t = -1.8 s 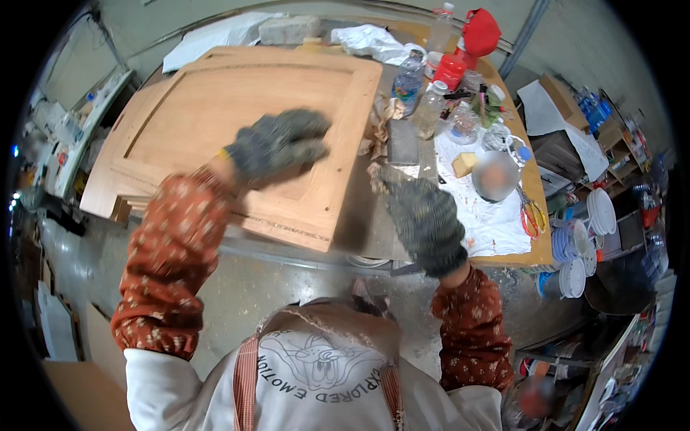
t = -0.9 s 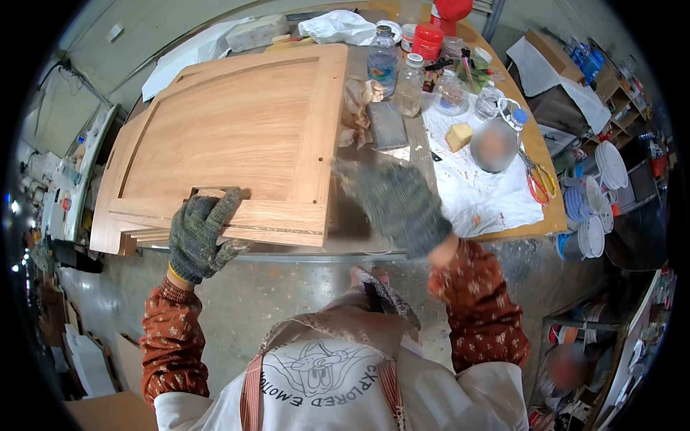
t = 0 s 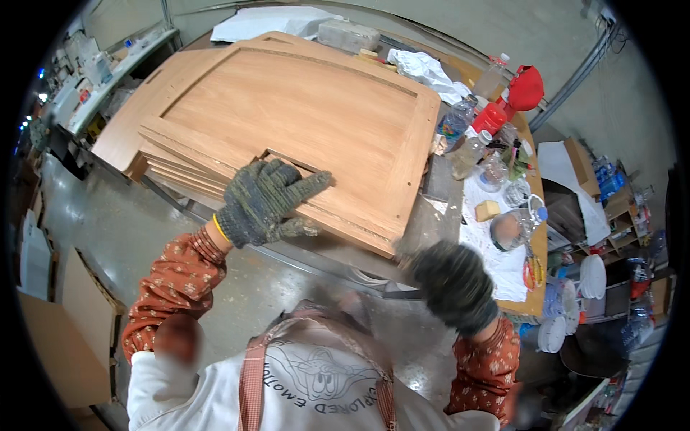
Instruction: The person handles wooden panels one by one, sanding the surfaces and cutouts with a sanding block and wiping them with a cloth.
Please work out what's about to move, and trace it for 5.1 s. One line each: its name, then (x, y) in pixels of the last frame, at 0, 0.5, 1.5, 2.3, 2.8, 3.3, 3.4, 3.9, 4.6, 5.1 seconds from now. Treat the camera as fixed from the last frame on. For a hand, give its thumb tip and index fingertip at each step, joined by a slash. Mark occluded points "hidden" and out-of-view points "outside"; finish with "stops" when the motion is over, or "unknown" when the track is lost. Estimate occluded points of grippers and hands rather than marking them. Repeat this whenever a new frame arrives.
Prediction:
framed wooden panel with handle cutout: (296, 129) (290, 130) (302, 125) (302, 120) (302, 113) (304, 122) (295, 125) (258, 114) (229, 106) (248, 101)
small black-handled scraper knife: (400, 249) (391, 220) (376, 239) (378, 203) (398, 166) (414, 137) (393, 187) (384, 232) (392, 205) (397, 187)
left hand: (316, 230)/(324, 177) (312, 230)/(319, 178) (313, 209)/(306, 176) (288, 191)/(285, 177) (276, 194)/(276, 180) (276, 192)/(278, 179) (281, 198)/(276, 179) (322, 195)/(322, 166) (206, 172)/(206, 129) (177, 125)/(184, 115)
right hand: (418, 275)/(406, 250) (411, 240)/(386, 211) (380, 284)/(386, 257) (388, 231)/(385, 211) (416, 138)/(411, 115) (422, 157)/(426, 140) (404, 206)/(411, 186) (372, 256)/(373, 236) (437, 216)/(465, 203) (384, 200)/(403, 178)

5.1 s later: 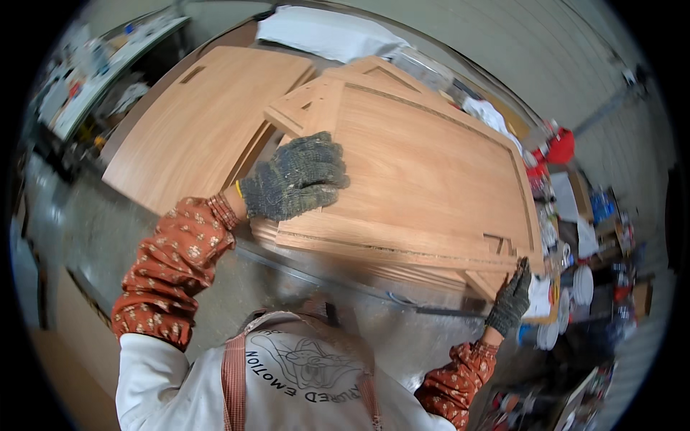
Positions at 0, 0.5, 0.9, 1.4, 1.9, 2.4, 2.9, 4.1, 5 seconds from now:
framed wooden panel with handle cutout: (420, 178) (408, 186) (407, 202) (422, 210) (426, 201) (406, 177) (393, 173) (422, 180) (430, 176)
small black-handled scraper knife: (523, 265) (523, 318) (497, 281) (273, 219) (535, 283) (498, 219) (504, 267) (522, 299) (488, 254)
left hand: (328, 195)/(344, 184) (326, 213)/(333, 206) (300, 203)/(305, 196) (308, 204)/(305, 199) (294, 186)/(290, 186) (302, 230)/(298, 233) (329, 260)/(348, 224) (313, 220)/(321, 213) (415, 293)/(413, 247)
right hand: (515, 274)/(525, 258) (513, 324)/(520, 311) (480, 289)/(497, 277) (284, 269)/(296, 235) (522, 292)/(530, 285) (496, 232)/(504, 212) (502, 286)/(498, 271) (514, 303)/(522, 295) (518, 246)/(528, 233)

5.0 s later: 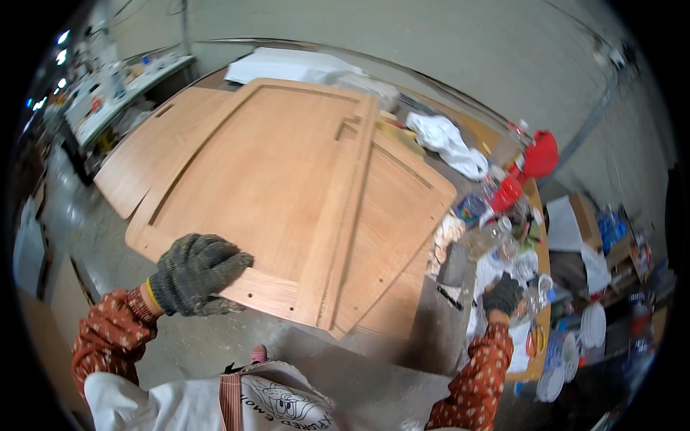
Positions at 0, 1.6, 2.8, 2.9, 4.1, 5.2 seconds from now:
framed wooden panel with handle cutout: (270, 189) (270, 200) (253, 220) (254, 220) (305, 227) (327, 242)
yellow sanding block: hidden (335, 373) (237, 330) (219, 321) (374, 323) (402, 369)
left hand: (241, 310)/(243, 261) (243, 243)/(252, 221) (221, 257)/(228, 224) (221, 256)/(228, 223) (224, 273)/(234, 243) (270, 305)/(304, 286)
right hand: (490, 290)/(505, 274) (295, 386)/(355, 370) (212, 327)/(228, 308) (202, 323)/(208, 301) (352, 327)/(397, 318) (387, 373)/(425, 371)

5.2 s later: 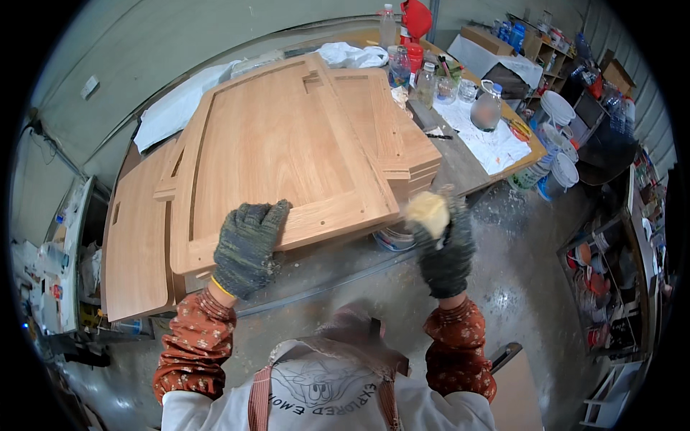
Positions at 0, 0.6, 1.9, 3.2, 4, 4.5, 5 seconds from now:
framed wooden panel with handle cutout: (275, 156) (288, 162) (298, 154) (309, 143) (308, 134) (299, 146) (281, 165)
yellow sanding block: (427, 212) (367, 290) (439, 125) (374, 196) (397, 241) (350, 260) (322, 250)
left hand: (276, 253)/(284, 203) (270, 257)/(286, 216) (236, 265)/(252, 241) (313, 224)/(314, 175) (280, 190)/(286, 173) (309, 220)/(313, 194) (221, 256)/(231, 231)
right hand: (414, 220)/(443, 191) (351, 301)/(389, 281) (420, 138)/(434, 108) (377, 199)/(382, 160) (403, 244)/(421, 217) (341, 271)/(335, 231) (330, 247)/(317, 210)

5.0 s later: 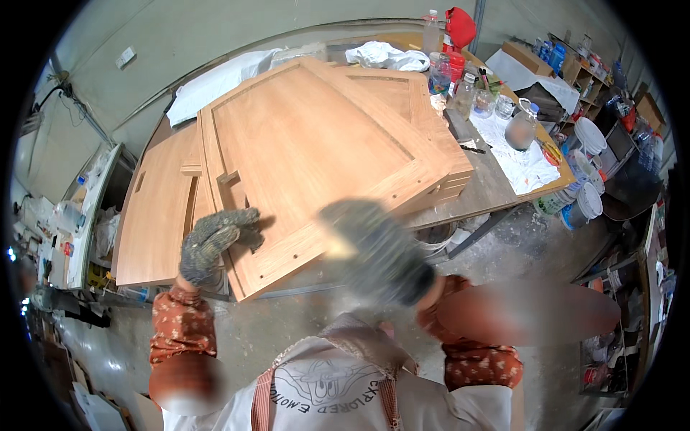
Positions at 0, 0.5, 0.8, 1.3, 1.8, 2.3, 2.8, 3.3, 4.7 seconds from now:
framed wooden panel with handle cutout: (307, 156) (297, 151) (313, 151) (317, 146) (303, 154) (291, 162) (304, 139) (326, 157) (330, 146)
yellow sanding block: (337, 247) (491, 186) (451, 237) (318, 309) (320, 264) (334, 213) (313, 250) (379, 215) (447, 214)
left hand: (235, 239)/(248, 215) (335, 232)/(342, 193) (284, 246)/(307, 209) (318, 253)/(326, 215) (258, 254)/(271, 224) (229, 257)/(246, 228) (295, 250)/(293, 205) (216, 251)/(236, 210) (316, 219)/(338, 183)
right hand: (346, 244)/(337, 206) (479, 190)/(502, 165) (440, 252)/(461, 217) (338, 308)/(324, 273) (326, 259)/(310, 230) (341, 221)/(328, 185) (321, 247)/(300, 209) (378, 219)/(385, 181) (451, 216)/(452, 176)

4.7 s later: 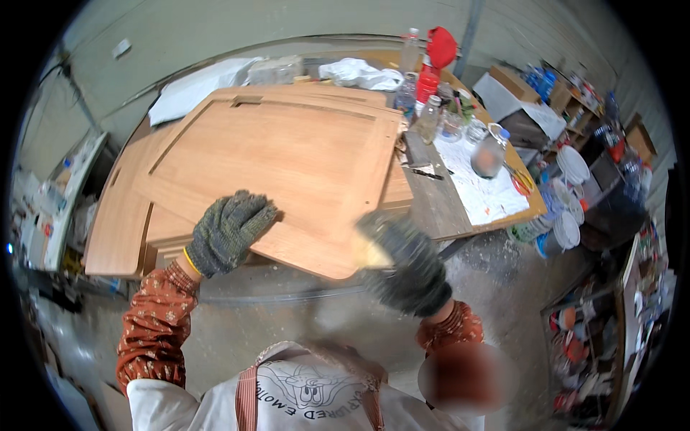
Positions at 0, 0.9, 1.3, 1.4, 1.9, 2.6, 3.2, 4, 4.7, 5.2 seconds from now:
framed wooden panel with handle cutout: (270, 167) (241, 159) (239, 157) (236, 158) (243, 154) (213, 157) (203, 154) stops
yellow sanding block: (370, 251) (410, 125) (399, 122) (381, 136) (389, 126) (297, 98) (277, 94) (281, 81) (274, 83) (270, 87)
left hand: (251, 237)/(271, 206) (231, 250)/(227, 202) (223, 239)/(228, 209) (224, 243)/(226, 206) (234, 246)/(233, 209) (214, 213)/(204, 193) (210, 202)/(198, 184) (208, 204)/(203, 188) stops
right hand: (377, 252)/(379, 212) (410, 137)/(406, 110) (389, 134)/(396, 106) (371, 154)/(382, 124) (386, 137)/(383, 111) (294, 104)/(291, 84) (282, 98)/(266, 93) (275, 89)/(283, 72) (271, 89)/(268, 73) (276, 90)/(261, 78)

